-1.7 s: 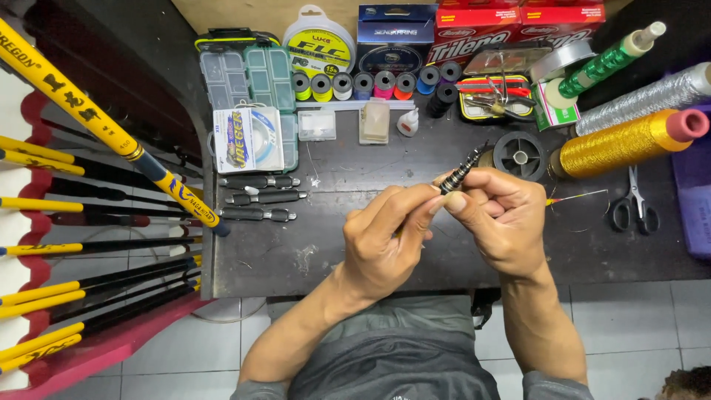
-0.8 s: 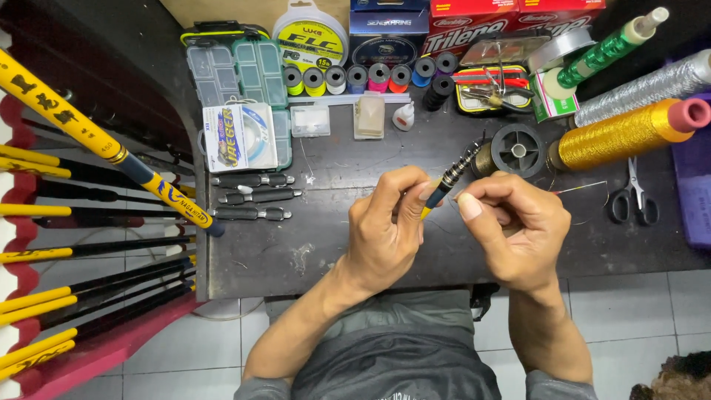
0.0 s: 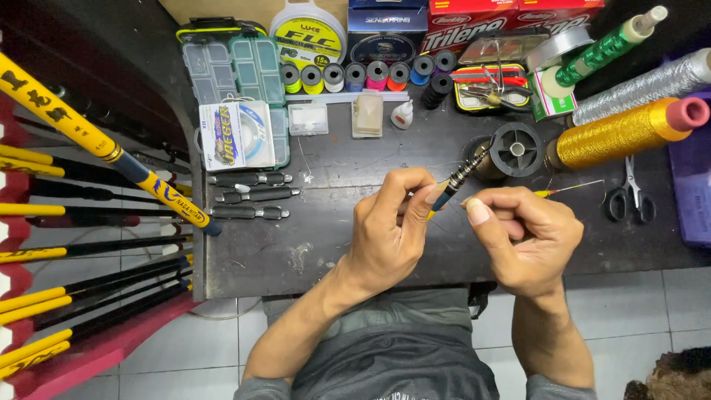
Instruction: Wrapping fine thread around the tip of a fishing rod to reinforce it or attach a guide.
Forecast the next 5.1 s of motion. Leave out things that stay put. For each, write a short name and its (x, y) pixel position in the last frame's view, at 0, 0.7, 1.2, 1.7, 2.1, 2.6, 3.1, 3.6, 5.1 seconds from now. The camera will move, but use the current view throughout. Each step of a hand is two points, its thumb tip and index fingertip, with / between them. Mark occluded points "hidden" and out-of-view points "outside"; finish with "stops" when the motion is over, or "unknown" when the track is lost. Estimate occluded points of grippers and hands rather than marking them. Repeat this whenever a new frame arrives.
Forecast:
yellow and blue telescopic fishing rod: (435, 207) (435, 205) (434, 220) (438, 213) (425, 206) (404, 221) (411, 213) stops
strand of fine thread: (457, 203) (450, 210) hidden hidden hidden (458, 204) (462, 204) (467, 205) (463, 219)
left hand: (427, 188)/(434, 191) (426, 185)/(433, 189) (429, 195)/(434, 201) (431, 193)/(424, 183) (438, 210)/(449, 191) (418, 223)/(413, 192) (417, 227)/(418, 185) (430, 221)/(423, 182) (433, 215)/(420, 182)
right hand: (472, 205)/(471, 210) (464, 210)/(461, 211) (459, 206)/(460, 200) (462, 197)/(460, 197) (455, 190)/(453, 184) (486, 209)/(485, 211) (493, 207)/(492, 209) (503, 209)/(502, 212) (494, 231)/(493, 235)

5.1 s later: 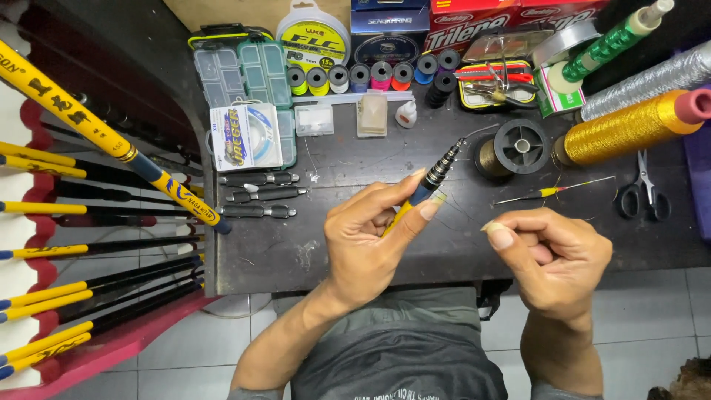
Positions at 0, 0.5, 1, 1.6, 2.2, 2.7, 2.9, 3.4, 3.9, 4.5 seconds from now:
yellow and blue telescopic fishing rod: (408, 207) (411, 208) (409, 214) (400, 218) (396, 248) (402, 238) (399, 243) (402, 241) (403, 229) (400, 232)
strand of fine thread: (463, 213) (465, 204) (460, 208) (452, 225) (454, 220) (456, 222) (459, 219) (459, 219) (459, 226) (456, 225)
left hand: (432, 209)/(418, 177) (432, 219)/(424, 179) (419, 226)/(422, 194) (416, 228)/(412, 195) (409, 231)/(424, 203) (425, 248)/(407, 229) (409, 235)/(420, 232) (416, 237)/(425, 231) (423, 231)/(424, 215) (432, 236)/(411, 221)
right hand: (494, 225)/(493, 229) (497, 208)/(495, 212) (492, 208)/(492, 212) (486, 234)/(485, 237) (482, 218)/(484, 224) (487, 221)/(486, 227) (491, 218)/(491, 224) (491, 219)/(489, 226) (493, 231)/(493, 234) (487, 233)/(485, 233)

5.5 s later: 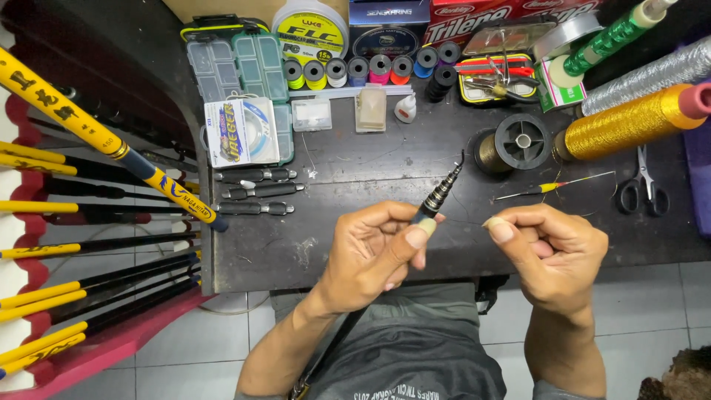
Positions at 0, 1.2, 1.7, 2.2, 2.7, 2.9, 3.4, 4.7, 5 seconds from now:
yellow and blue telescopic fishing rod: (409, 233) (411, 229) (410, 241) (413, 230) (406, 250) (412, 247) (413, 246) (415, 231) (415, 229)
strand of fine thread: (463, 221) (470, 221) (471, 218) (471, 219) (473, 218) (475, 218) (476, 218) (482, 231) (485, 238)
left hand: (423, 235)/(429, 228) (431, 235)/(413, 229) (422, 222)/(441, 229) (431, 233)/(427, 230) (422, 223)/(444, 230) (419, 220)/(446, 225) (420, 218)/(449, 230) (442, 231)/(442, 218) (444, 228)/(439, 221)
right hand: (497, 221)/(494, 227) (511, 225)/(508, 228) (508, 222)/(507, 225) (510, 220)/(508, 224) (520, 221)/(517, 223) (517, 221)/(516, 223) (521, 220)/(521, 222) (529, 243)/(528, 244) (529, 250)/(528, 254)

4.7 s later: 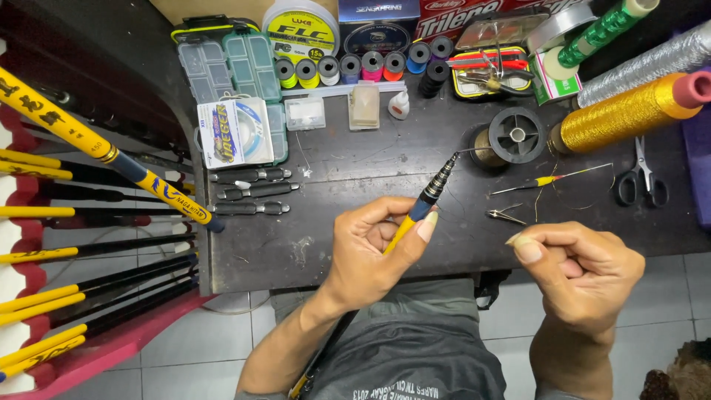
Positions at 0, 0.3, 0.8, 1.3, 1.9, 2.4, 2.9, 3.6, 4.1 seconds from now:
yellow and blue telescopic fishing rod: (404, 228) (405, 226) (405, 227) (408, 232) (412, 230) (406, 235) (410, 231) (412, 247) (408, 242)
left hand: (432, 228)/(432, 214) (433, 224)/(429, 217) (432, 223)/(428, 217) (439, 234)/(425, 231) (432, 232)/(438, 237) (436, 245)/(419, 220) (425, 226)/(435, 224) (424, 225)/(444, 220) (441, 238)/(442, 245)
right hand: (520, 238)/(519, 239) (520, 245)/(519, 249) (514, 243)/(513, 247) (514, 227)/(513, 232) (510, 225)/(507, 228) (513, 223)/(511, 225) (515, 221)/(512, 222) (508, 222)/(505, 224) (494, 226)/(493, 229)

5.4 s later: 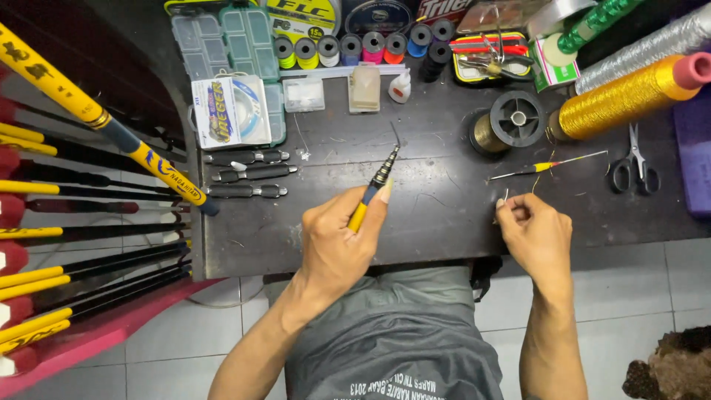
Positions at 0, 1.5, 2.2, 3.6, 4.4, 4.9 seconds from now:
yellow and blue telescopic fishing rod: (359, 217) (386, 175) (388, 178) (333, 197) (374, 214) (384, 211)
metal nail clipper: (505, 207) (428, 171) (435, 170) (498, 209) hidden hidden
strand of fine thread: (428, 198) hidden hidden hidden hidden (437, 183)
left hand: (378, 195)/(380, 208) (395, 163)/(382, 177) (401, 166)/(386, 167) (357, 173)/(345, 210) (404, 189)/(406, 214) (416, 213)/(401, 191)
right hand: (499, 204)/(507, 211) (428, 198)/(463, 171) (436, 195)/(473, 162) (488, 215)/(498, 198) (438, 197)/(420, 177) (470, 183)/(464, 186)

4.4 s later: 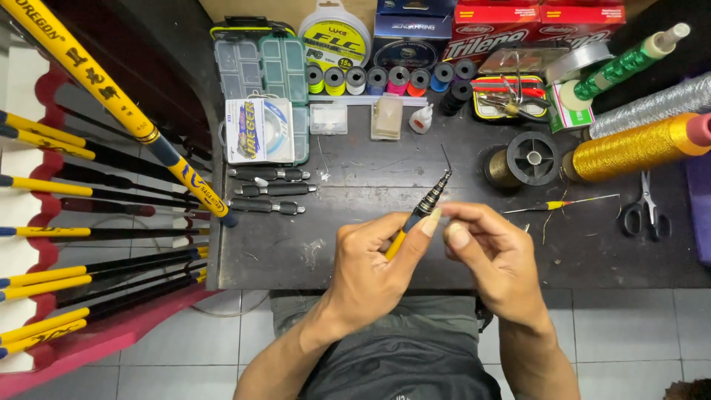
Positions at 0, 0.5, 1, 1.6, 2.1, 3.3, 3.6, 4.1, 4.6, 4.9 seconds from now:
yellow and blue telescopic fishing rod: (399, 242) (407, 239) (408, 233) (384, 241) (320, 275) (275, 268) (289, 266) (357, 269) (409, 253) (398, 247)
strand of fine thread: hidden (461, 217) (464, 211) (448, 217) hidden (425, 259) (425, 259) (431, 237) hidden hidden
left hand: (430, 221)/(429, 244) (439, 244)/(424, 222) (430, 220)/(420, 195) (408, 218)/(401, 203) (337, 252)/(321, 242) (290, 251)/(271, 239) (306, 250)/(287, 234) (376, 245)/(369, 233) (420, 251)/(417, 237) (457, 287)/(407, 233)
right hand: (459, 229)/(441, 208) (489, 218)/(483, 220) (494, 214)/(489, 221) (484, 239)/(483, 245) (427, 218)/(427, 213) (315, 399)/outside (376, 358)/(357, 322) (454, 218)/(457, 217) (409, 218)/(409, 218) (423, 266)/(419, 270)

